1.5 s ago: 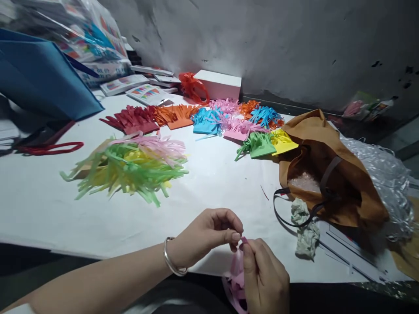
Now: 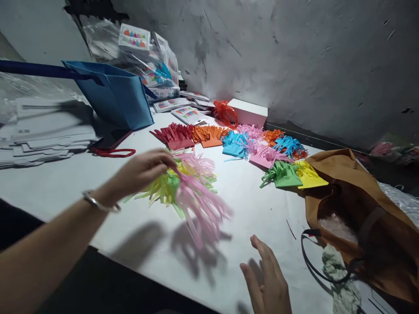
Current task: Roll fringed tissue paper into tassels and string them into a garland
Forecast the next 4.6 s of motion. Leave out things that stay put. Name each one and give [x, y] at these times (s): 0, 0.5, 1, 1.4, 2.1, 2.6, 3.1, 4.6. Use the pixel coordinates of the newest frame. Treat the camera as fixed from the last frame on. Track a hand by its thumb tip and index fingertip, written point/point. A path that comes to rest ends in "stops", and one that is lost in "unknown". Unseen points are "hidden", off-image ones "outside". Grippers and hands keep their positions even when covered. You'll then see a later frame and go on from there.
pink tissue paper tassel: [200, 201] [183, 175] stops
stack of blue fringed tissue paper: [235, 144] [235, 150] [236, 156] [247, 258] [242, 269] [246, 274] [244, 274] [245, 278]

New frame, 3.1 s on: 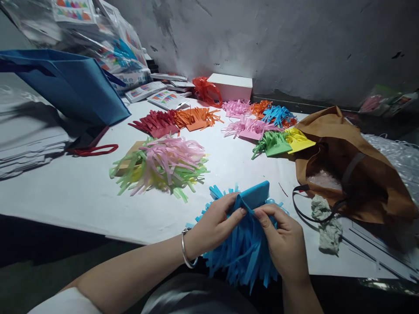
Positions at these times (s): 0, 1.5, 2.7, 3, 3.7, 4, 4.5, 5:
left hand: [248, 209]/[249, 210] [248, 212]/[252, 211] [250, 222]/[253, 200] [251, 222]/[253, 201] [252, 225]/[255, 203] [252, 226]/[257, 206] [254, 227]/[259, 209] [260, 233]/[258, 207]
right hand: [259, 209]/[254, 217] [263, 222]/[263, 223] [265, 222]/[263, 222] [262, 229]/[257, 227] [261, 223]/[257, 226] [260, 220]/[261, 218] [261, 221]/[260, 227] [261, 219]/[262, 227]

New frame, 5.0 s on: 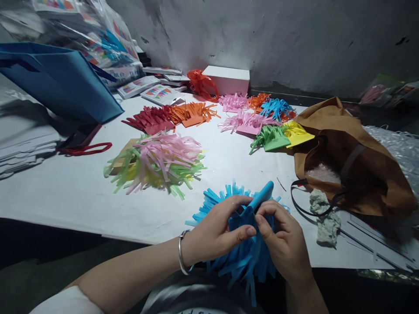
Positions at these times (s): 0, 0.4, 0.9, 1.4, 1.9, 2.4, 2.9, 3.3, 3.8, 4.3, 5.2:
left hand: [256, 229]/[255, 203] [247, 212]/[254, 204] [249, 214]/[255, 204] [251, 219]/[258, 207] [252, 212]/[256, 205] [256, 217]/[261, 208] [257, 218]/[260, 208] [258, 218]/[260, 208] [258, 216]/[259, 207] [258, 214]/[261, 206] [258, 218]/[256, 202]
right hand: [258, 215]/[258, 224] [270, 212]/[269, 217] [259, 221]/[265, 207] [276, 208]/[266, 196] [265, 223]/[260, 219] [254, 225]/[259, 222] [255, 221]/[260, 223] [264, 222]/[260, 224] [262, 231]/[260, 231] [264, 230]/[260, 232] [267, 226]/[262, 233]

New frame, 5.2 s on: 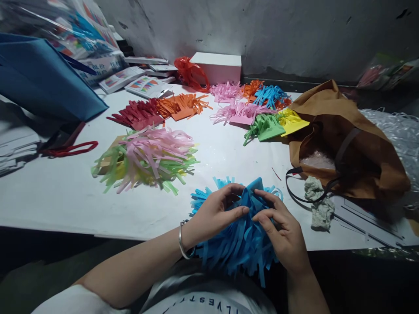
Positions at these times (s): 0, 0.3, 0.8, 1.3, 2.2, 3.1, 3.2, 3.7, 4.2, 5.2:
stack of blue fringed tissue paper: [237, 228] [238, 228] [238, 229] [239, 229] [239, 229] [240, 229] [240, 229] [240, 228] [248, 223] [245, 224]
right hand: [259, 216]/[254, 223] [259, 214]/[258, 216] [260, 208]/[259, 212] [263, 210]/[259, 213] [260, 214]/[258, 219] [259, 213]/[256, 219] [259, 213]/[256, 220] [258, 213]/[254, 218] [327, 198]/[323, 196] [323, 201]/[319, 197]

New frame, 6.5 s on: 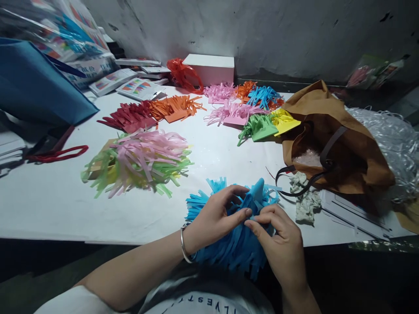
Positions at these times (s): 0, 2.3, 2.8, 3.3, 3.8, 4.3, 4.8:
stack of blue fringed tissue paper: [234, 227] [221, 202] [191, 86] [199, 107] stops
blue fringed tissue sheet: hidden hidden hidden [254, 200] [242, 215] [254, 187] [258, 176]
left hand: [252, 211]/[250, 194] [203, 194]/[200, 188] [177, 51]/[176, 53] [243, 148]/[250, 137] [251, 186]/[234, 195] [254, 114]/[252, 155] [255, 165]/[280, 188]

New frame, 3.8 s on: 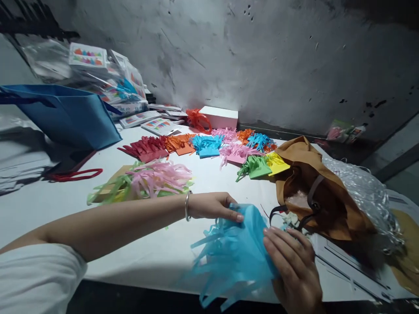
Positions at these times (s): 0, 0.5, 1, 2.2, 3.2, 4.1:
blue fringed tissue sheet: [239, 249] [250, 222] [253, 213] [224, 242] [220, 242] [217, 245]
left hand: [248, 220]/[232, 229] [251, 167]/[249, 193] [251, 203]/[272, 225] [214, 264]/[218, 265] [211, 235]/[205, 241] [212, 245]/[210, 249]
right hand: [278, 262]/[260, 243] [281, 215]/[265, 205] [278, 200]/[265, 191] [228, 270]/[226, 255] [231, 234]/[231, 238] [224, 247]/[218, 246]

